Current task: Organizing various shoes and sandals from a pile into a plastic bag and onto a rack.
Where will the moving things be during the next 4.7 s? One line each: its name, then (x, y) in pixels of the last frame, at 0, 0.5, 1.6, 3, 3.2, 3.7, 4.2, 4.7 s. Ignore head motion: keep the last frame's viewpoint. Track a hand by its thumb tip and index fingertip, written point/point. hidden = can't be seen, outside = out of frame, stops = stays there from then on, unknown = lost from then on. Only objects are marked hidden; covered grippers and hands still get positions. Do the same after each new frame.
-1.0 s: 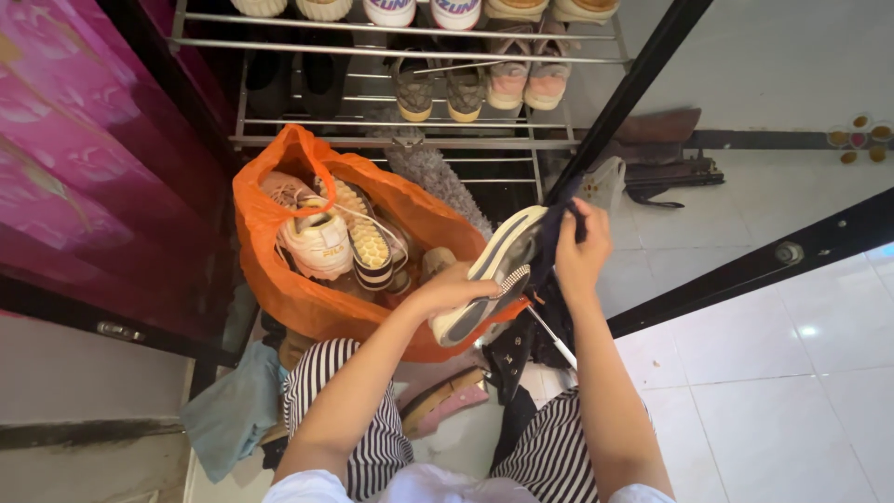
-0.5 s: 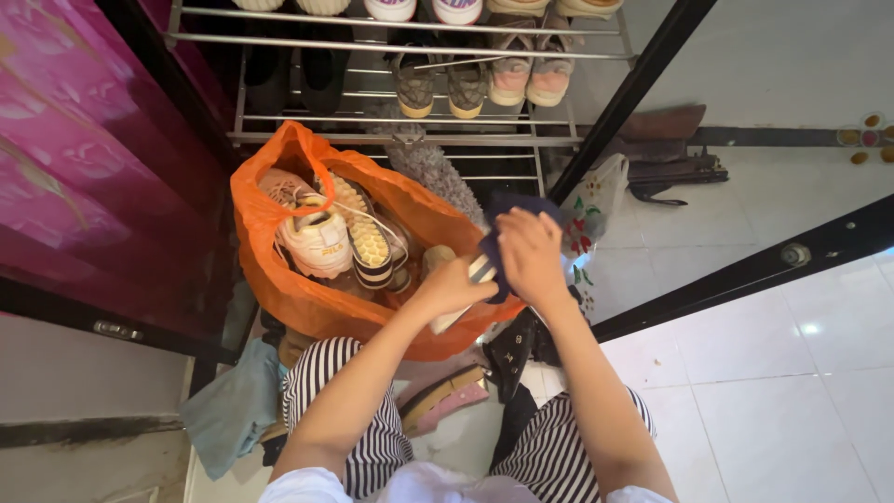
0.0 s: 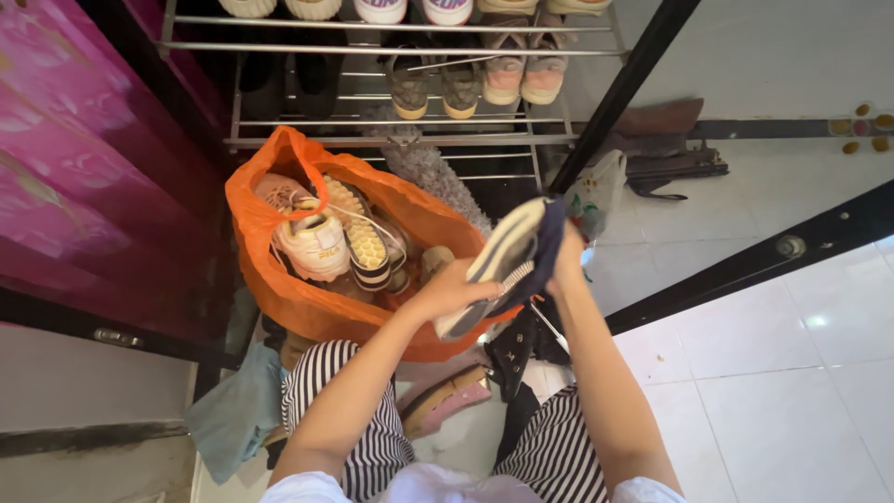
cream sandal with striped straps: (492, 268) (461, 233) (475, 258) (466, 257) (472, 265) (455, 234) (451, 202) (477, 200)
navy blue cloth: (542, 251) (497, 247) (517, 252) (511, 252) (517, 238) (481, 254) (490, 255) (483, 250)
left hand: (497, 287)/(497, 277) (433, 213)/(479, 236) (465, 234)/(481, 257) (456, 229)/(478, 257) (466, 236)/(473, 272) (434, 210)/(467, 220) (427, 199)/(465, 207) (443, 211)/(478, 222)
right hand: (557, 213)/(540, 213) (508, 250)/(498, 232) (502, 251)/(503, 229) (521, 260)/(508, 220) (524, 248)/(518, 205) (492, 256)/(485, 255) (498, 258)/(496, 244) (479, 244)/(477, 218)

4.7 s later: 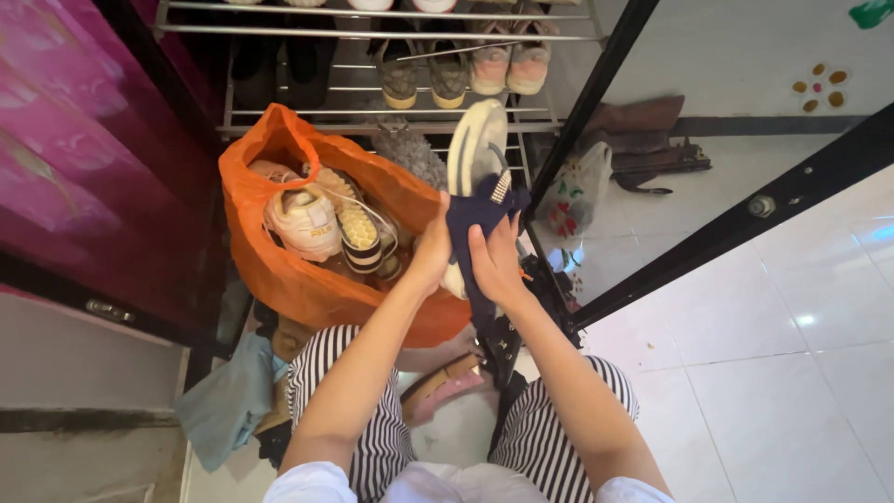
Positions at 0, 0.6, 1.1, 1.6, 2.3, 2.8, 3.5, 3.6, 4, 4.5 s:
cream sandal with striped straps: (472, 189) (442, 168) (444, 173) (421, 172) (418, 164) (429, 181) (444, 190) (446, 186) (457, 178) (505, 216)
navy blue cloth: (478, 235) (455, 240) (454, 250) (444, 261) (442, 258) (460, 242) (476, 251) (480, 246) (482, 232) (524, 257)
left hand: (439, 198)/(473, 211) (406, 173)/(450, 184) (417, 183)/(460, 195) (403, 177)/(420, 171) (393, 172)/(408, 164) (404, 191)/(444, 191) (419, 191)/(447, 187) (422, 190)/(448, 189) (421, 171)/(458, 183) (486, 219)/(499, 229)
right hand: (473, 227)/(472, 204) (458, 255)/(460, 219) (448, 240)/(456, 202) (441, 261)/(439, 223) (443, 258)/(442, 232) (464, 263)/(445, 234) (487, 245)/(478, 230) (492, 250)/(487, 223) (477, 246)/(482, 202) (550, 201)/(565, 168)

